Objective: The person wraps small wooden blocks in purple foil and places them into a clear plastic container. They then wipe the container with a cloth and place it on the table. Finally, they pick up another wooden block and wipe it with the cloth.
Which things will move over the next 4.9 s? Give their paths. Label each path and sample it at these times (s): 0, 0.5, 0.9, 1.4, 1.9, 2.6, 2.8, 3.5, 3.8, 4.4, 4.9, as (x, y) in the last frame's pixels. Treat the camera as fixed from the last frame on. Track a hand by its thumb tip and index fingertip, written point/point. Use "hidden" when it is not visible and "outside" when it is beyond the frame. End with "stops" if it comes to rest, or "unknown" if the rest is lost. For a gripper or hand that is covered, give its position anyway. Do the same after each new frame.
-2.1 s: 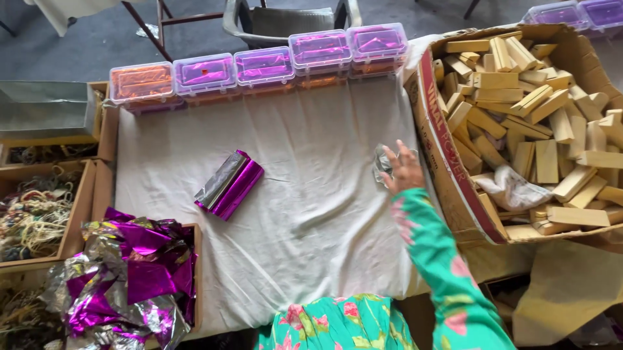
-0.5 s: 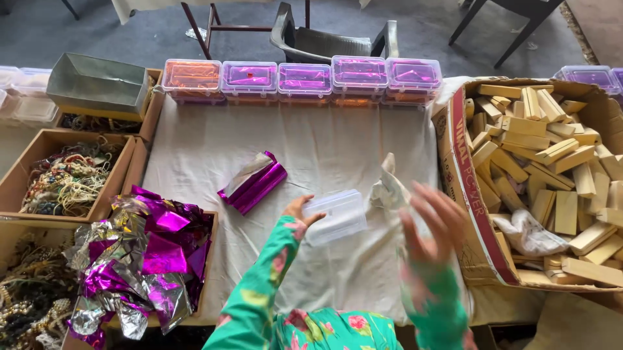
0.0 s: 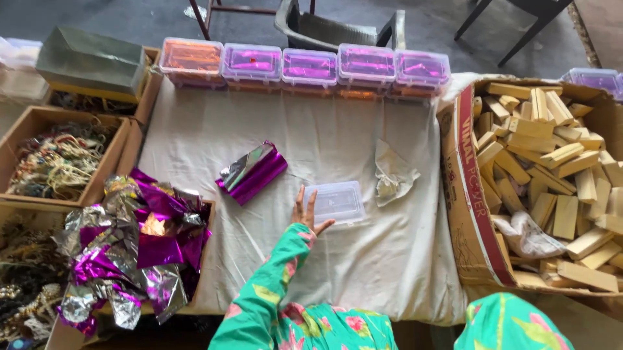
clear plastic container with hinged lid: (334, 203) (335, 203) (338, 200) (339, 202) (349, 207) (343, 207) (338, 211) (345, 211) stops
small white wiping cloth: (392, 175) (392, 175) (392, 175) (390, 166) (396, 171) (331, 220) (354, 212) (333, 219) (342, 205) (323, 213) (326, 223)
left hand: (335, 223)/(314, 189) (335, 222)/(315, 188) (338, 220)/(319, 187) (330, 233)/(320, 190) (329, 200)/(323, 194) (337, 240)/(321, 203) (338, 239)/(318, 202) (336, 239)/(303, 201) (337, 238)/(305, 201) (333, 235)/(306, 201) (326, 230)/(312, 202)

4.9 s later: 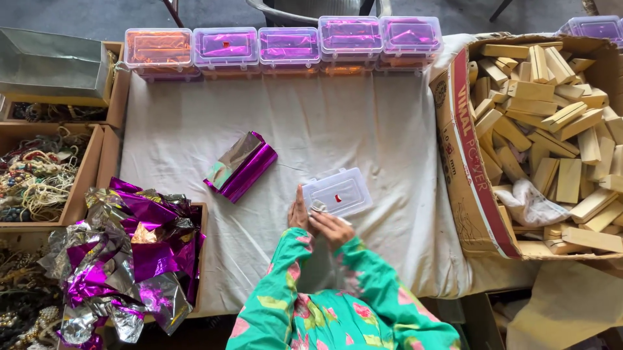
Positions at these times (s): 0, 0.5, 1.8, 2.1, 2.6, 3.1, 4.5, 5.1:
small white wiping cloth: (317, 208) (344, 201) (324, 213) (338, 175) (336, 172) (316, 199) (340, 191) (319, 209)
left hand: (320, 214)/(302, 188) (332, 223)/(296, 186) (331, 220)/(295, 187) (332, 222)/(295, 187) (332, 219)/(294, 187) (329, 217)/(295, 187) (332, 223)/(296, 186) (326, 218)/(296, 186)
right hand: (326, 226)/(314, 214) (357, 209)/(343, 206) (337, 224)/(323, 216) (334, 195)/(325, 183) (341, 188)/(331, 179) (327, 205)/(317, 195) (347, 202)/(336, 194) (329, 220)/(318, 211)

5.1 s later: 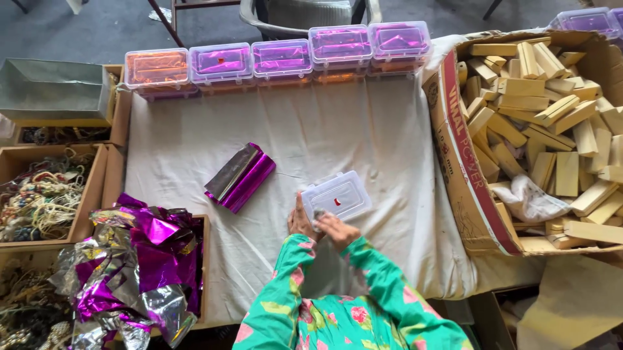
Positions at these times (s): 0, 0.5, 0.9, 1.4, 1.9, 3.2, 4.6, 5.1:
clear plastic container with hinged lid: (337, 198) (339, 194) (333, 199) (336, 201) (328, 189) (338, 192) (330, 181) (331, 180)
small white wiping cloth: (319, 216) (319, 187) (350, 198) (367, 189) (360, 200) (358, 215) (343, 207) (343, 193)
left hand: (328, 224)/(296, 194) (334, 224)/(296, 194) (334, 228)/(295, 194) (319, 201)/(298, 184) (321, 206)/(316, 209) (332, 212)/(310, 188) (333, 225)/(310, 189) (330, 223)/(299, 193)
right hand: (330, 226)/(318, 218) (323, 202)/(314, 192) (356, 209)/(345, 202) (368, 198)/(366, 188) (363, 206)/(361, 195) (355, 213)/(358, 211) (346, 217)/(340, 212) (344, 207)/(338, 201)

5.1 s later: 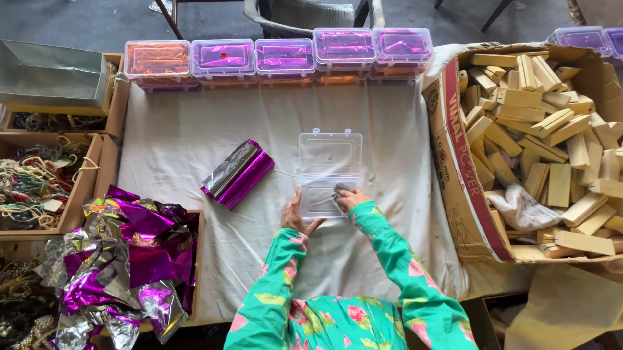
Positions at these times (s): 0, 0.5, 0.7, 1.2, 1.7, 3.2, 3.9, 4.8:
small white wiping cloth: (341, 192) (328, 184) (316, 186) (310, 207) (314, 208) (317, 191) (322, 203) (340, 184)
right hand: (340, 206)/(335, 200) (326, 195)/(323, 192) (320, 199)/(315, 192) (317, 207)/(310, 206) (325, 214)/(315, 212) (328, 203)/(318, 194) (332, 214)/(326, 213) (346, 194)/(343, 184)

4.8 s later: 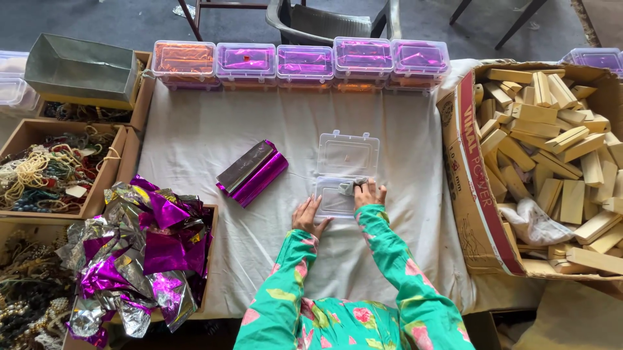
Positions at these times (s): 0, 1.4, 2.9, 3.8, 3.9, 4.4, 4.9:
small white wiping cloth: (352, 187) (346, 186) (344, 187) (343, 188) (358, 188) (342, 186) (333, 201)
right hand: (358, 197)/(355, 186) (338, 199)/(341, 191) (349, 196)/(344, 189) (343, 196)/(342, 193) (352, 191)/(353, 189) (325, 212)/(332, 191) (336, 220)/(329, 204)

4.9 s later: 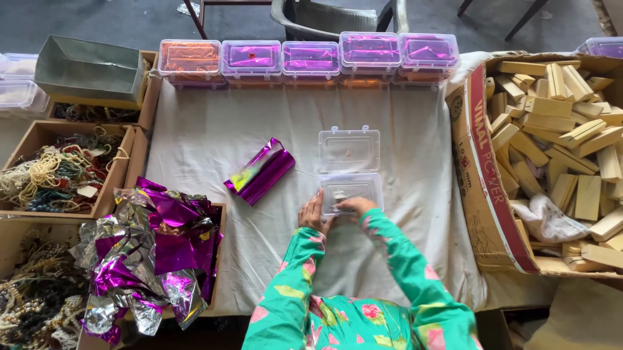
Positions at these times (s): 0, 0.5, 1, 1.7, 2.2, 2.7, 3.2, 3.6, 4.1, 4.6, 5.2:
small white wiping cloth: (341, 199) (431, 183) (426, 194) stops
curled purple foil sheet: (262, 173) (262, 173) (262, 173) (262, 173) (262, 173) (267, 165) (265, 165) (263, 164) (264, 166) (265, 168) (290, 164)
left hand: (335, 216)/(320, 189) (338, 217)/(319, 189) (293, 177)/(272, 160) (265, 166)/(245, 147) (262, 169)/(249, 155) (276, 173)/(266, 162) (273, 173)/(270, 168) (272, 170)/(269, 164) (275, 172)/(271, 167) (278, 177)/(273, 168) (290, 178)/(284, 164)
right hand: (344, 218)/(337, 203) (391, 197)/(404, 178) (360, 217)/(350, 206) (356, 219)/(349, 209) stops

